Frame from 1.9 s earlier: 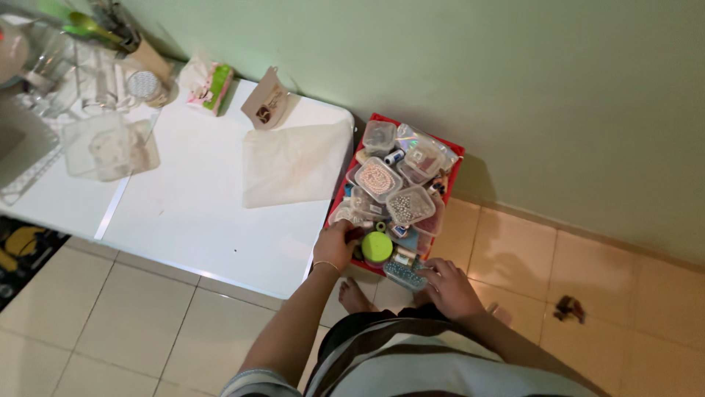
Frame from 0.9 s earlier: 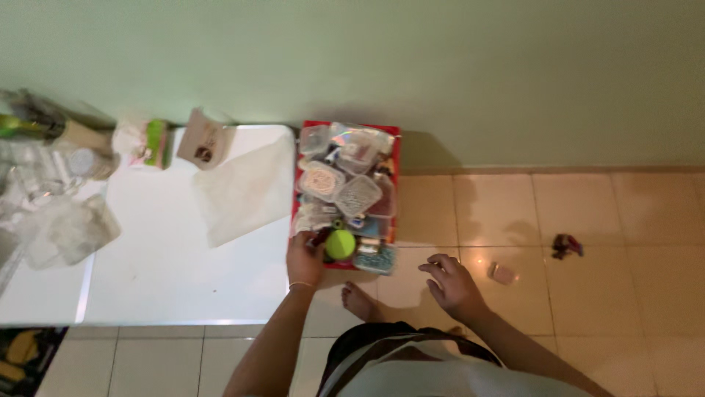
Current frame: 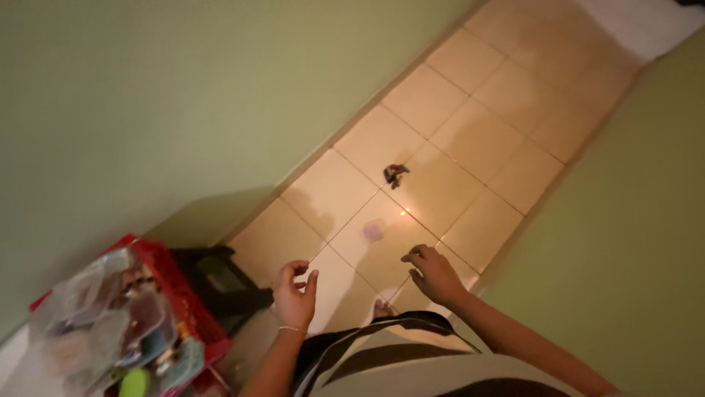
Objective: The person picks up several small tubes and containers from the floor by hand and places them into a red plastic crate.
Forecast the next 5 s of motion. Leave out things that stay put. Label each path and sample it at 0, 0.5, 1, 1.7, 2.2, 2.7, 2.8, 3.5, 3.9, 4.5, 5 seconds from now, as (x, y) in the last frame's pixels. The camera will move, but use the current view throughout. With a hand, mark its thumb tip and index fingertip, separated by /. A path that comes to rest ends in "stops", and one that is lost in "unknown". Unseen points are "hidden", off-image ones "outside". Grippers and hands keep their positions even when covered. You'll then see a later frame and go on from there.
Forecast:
left hand: (316, 271)/(306, 265) (347, 209)/(340, 201) (371, 147)/(368, 138) (414, 148)/(407, 144) (423, 172)/(418, 170) (405, 190)/(399, 188) (403, 194)/(397, 192) (398, 201)/(393, 199) (399, 197)/(395, 195) (393, 167)/(387, 163) (389, 167)/(386, 159)
right hand: (414, 273)/(405, 260) (435, 231)/(428, 217) (454, 182)/(453, 171) (466, 150)/(461, 143) (447, 151)/(441, 148) (427, 163)/(420, 159) (419, 165)/(413, 162) (405, 165)/(401, 161) (408, 158)/(403, 147) (411, 157)/(403, 149) (413, 163)/(410, 154)

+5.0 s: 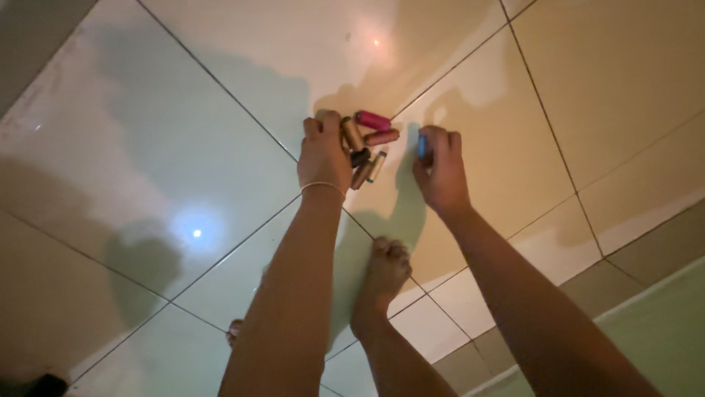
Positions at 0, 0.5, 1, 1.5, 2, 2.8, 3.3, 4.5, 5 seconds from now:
blue thread spool: (422, 147) (432, 197) outside hidden hidden hidden hidden hidden hidden
brown thread spool: (343, 141) (301, 223) hidden hidden hidden hidden hidden hidden hidden
left hand: (343, 150)/(339, 121) (325, 170)/(321, 146) outside unknown
right hand: (421, 162)/(424, 130) (416, 210)/(443, 179) outside unknown

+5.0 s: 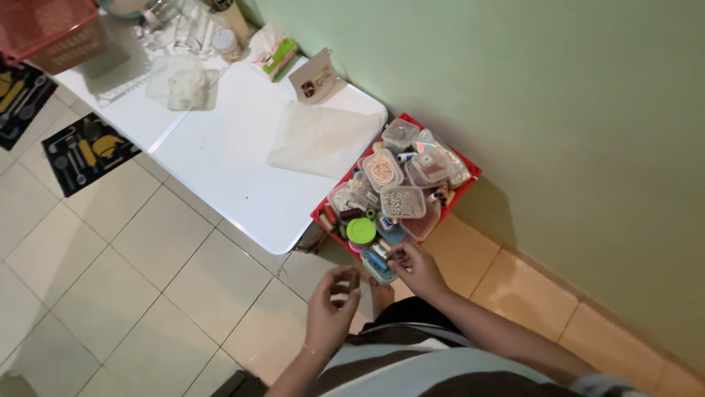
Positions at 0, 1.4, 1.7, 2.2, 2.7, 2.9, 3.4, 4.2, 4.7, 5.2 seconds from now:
brown thread spool: (354, 280) (385, 234) (387, 234) hidden hidden hidden hidden hidden hidden hidden
left hand: (359, 291)/(351, 272) (326, 242)/(331, 219) (321, 244)/(330, 223) (358, 276)/(372, 260) (443, 384)/(459, 368) outside outside outside outside outside
right hand: (390, 265)/(392, 253) (390, 242)/(396, 241) (395, 246)/(402, 241) (420, 307)/(428, 305) outside outside outside outside outside outside

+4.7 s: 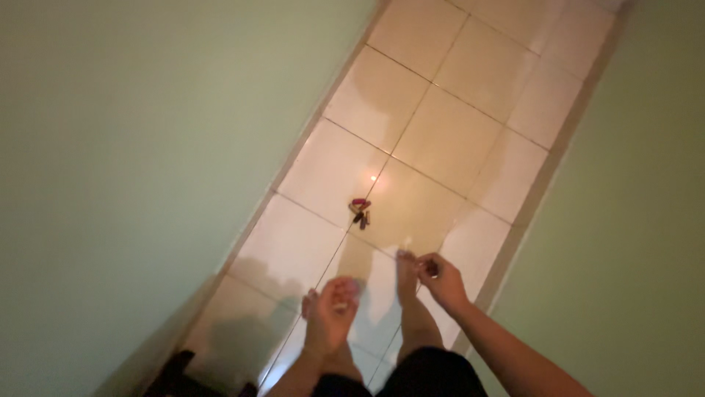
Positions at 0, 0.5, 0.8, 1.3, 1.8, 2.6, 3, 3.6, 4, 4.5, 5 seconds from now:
magenta thread spool: (360, 202) (360, 202) (360, 202) (363, 195) (371, 197) (412, 195) (400, 181) (345, 223) (283, 330) outside outside
tan thread spool: (354, 208) (354, 208) (354, 208) (358, 206) (351, 212) (360, 207) (350, 205) (312, 284) outside outside outside
left hand: (356, 301)/(349, 279) (381, 240)/(373, 232) (365, 211)/(360, 206) (360, 197)/(350, 198) (356, 199)/(348, 202) (367, 188)/(355, 186) (349, 202)/(337, 195) (300, 343)/(280, 345) outside outside outside
right hand: (418, 269)/(419, 262) (383, 203)/(383, 193) (366, 186)/(363, 177) (364, 191)/(361, 182) (368, 193)/(369, 184) (410, 189)/(413, 175) (405, 186)/(406, 170) (351, 249)/(342, 230) (284, 389)/(271, 371) outside outside

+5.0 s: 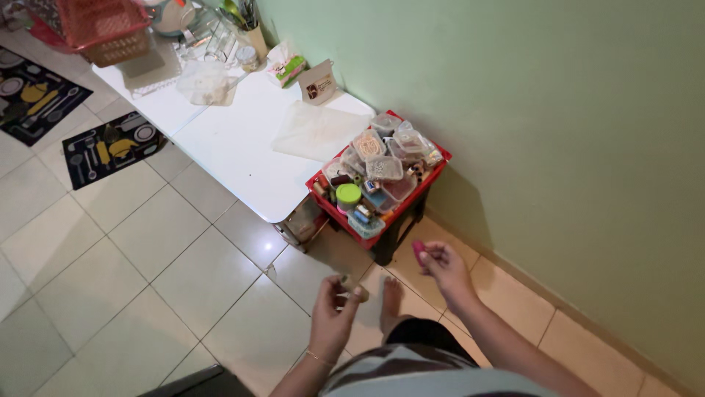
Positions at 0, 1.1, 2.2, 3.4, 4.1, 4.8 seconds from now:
magenta thread spool: (420, 254) (366, 207) (355, 194) (361, 193) (361, 193) hidden
tan thread spool: (354, 288) (338, 192) (315, 150) (325, 144) hidden hidden
left hand: (359, 292)/(348, 281) (342, 193)/(334, 191) (321, 150)/(312, 151) (329, 144)/(319, 145) (348, 171)/(342, 167) (456, 334)/(452, 321)
right hand: (424, 255)/(425, 249) (373, 198)/(376, 196) (348, 180)/(354, 171) (351, 176)/(359, 170) (373, 203)/(383, 198) outside

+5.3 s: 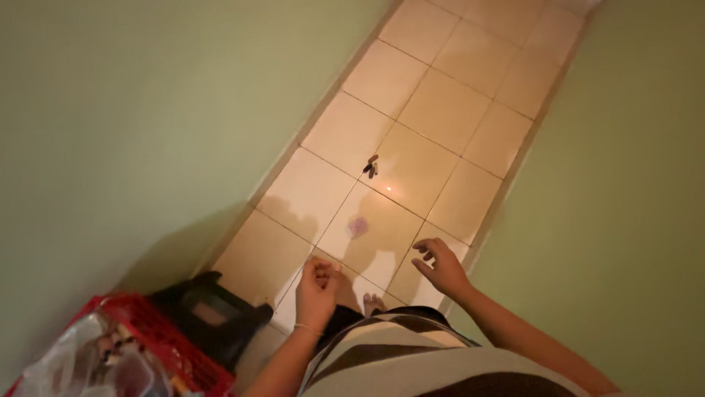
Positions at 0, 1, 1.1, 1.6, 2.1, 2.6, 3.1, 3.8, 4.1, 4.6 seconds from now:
salmon pink thread spool: (373, 159) (373, 159) (373, 159) (373, 159) (373, 159) (395, 162) (411, 162) (438, 149) (427, 120) (388, 110)
black thread spool: (367, 168) (367, 168) (367, 168) (367, 168) (367, 168) (391, 176) (384, 175) (397, 171) (385, 140) (354, 154)
left hand: (337, 269)/(328, 266) (363, 151)/(354, 152) (371, 151)/(363, 149) (399, 158)/(390, 159) (392, 147)/(386, 147) (394, 155)/(386, 148) (391, 154)/(384, 151) (402, 136)/(392, 130) (392, 100)/(380, 98) (361, 112)/(344, 118)
right hand: (414, 262)/(417, 247) (438, 173)/(444, 161) (440, 166)/(445, 154) (431, 146)/(431, 134) (407, 142)/(403, 130) (402, 141)/(398, 134) (411, 141)/(412, 135) (437, 113)/(442, 106) (431, 82)/(432, 72) (390, 80)/(389, 68)

